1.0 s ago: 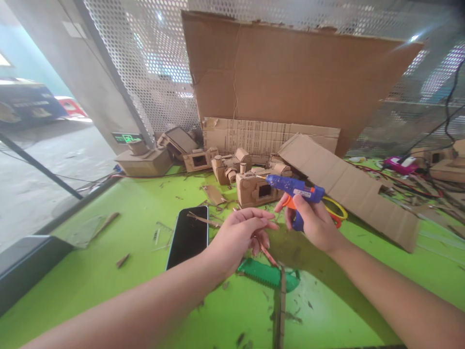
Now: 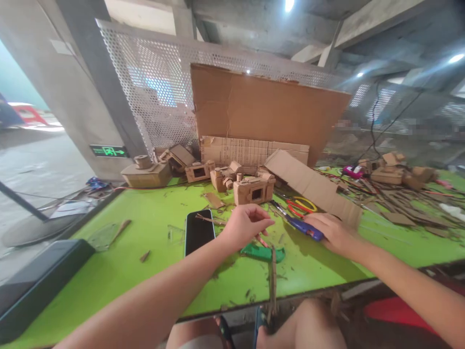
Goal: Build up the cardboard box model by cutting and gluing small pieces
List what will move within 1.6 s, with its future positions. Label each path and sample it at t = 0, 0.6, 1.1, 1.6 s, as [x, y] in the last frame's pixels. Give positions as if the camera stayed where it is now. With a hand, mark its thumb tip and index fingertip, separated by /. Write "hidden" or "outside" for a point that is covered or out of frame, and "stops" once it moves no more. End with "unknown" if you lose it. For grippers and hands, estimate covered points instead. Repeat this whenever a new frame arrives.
blue hot glue gun: [304, 228] [333, 244] [332, 250] [332, 250]
left hand: [276, 221]/[271, 223] [261, 223]/[264, 227] [266, 226]/[263, 232] [287, 254]/[283, 263]
right hand: [317, 232]/[302, 224] [341, 247]/[324, 239] [307, 225]/[303, 226] [281, 219]/[276, 218]

